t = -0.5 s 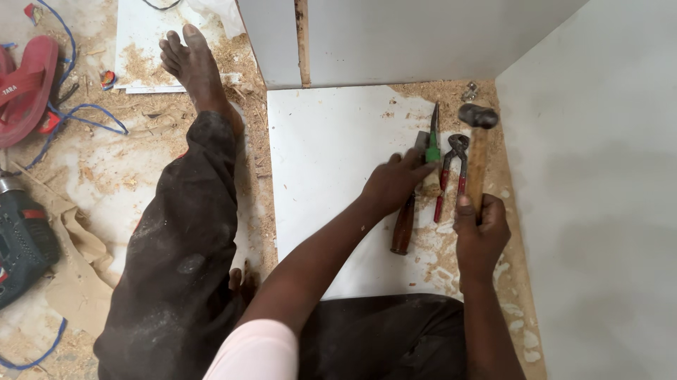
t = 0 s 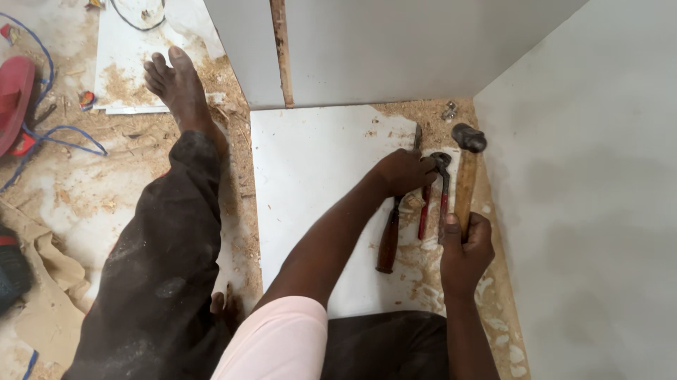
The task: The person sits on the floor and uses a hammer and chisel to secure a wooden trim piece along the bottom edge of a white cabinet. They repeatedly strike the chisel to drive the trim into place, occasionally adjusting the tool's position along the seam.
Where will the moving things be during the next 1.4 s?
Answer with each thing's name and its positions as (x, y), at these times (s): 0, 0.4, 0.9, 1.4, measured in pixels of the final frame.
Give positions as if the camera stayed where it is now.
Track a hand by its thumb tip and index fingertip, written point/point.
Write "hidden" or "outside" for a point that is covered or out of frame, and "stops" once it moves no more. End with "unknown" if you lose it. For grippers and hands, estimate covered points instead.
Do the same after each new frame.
wooden-handled hammer: (464, 188) (471, 189) (418, 190) (377, 186)
green chisel with pale wooden end: (415, 169) (397, 162) (344, 118) (281, 45)
left hand: (416, 182)/(428, 178) (389, 175)/(406, 157) (361, 144)/(344, 106) (304, 63)/(291, 25)
right hand: (451, 216)/(456, 219) (456, 216)/(459, 220) (412, 218)/(415, 221) (373, 213)/(378, 218)

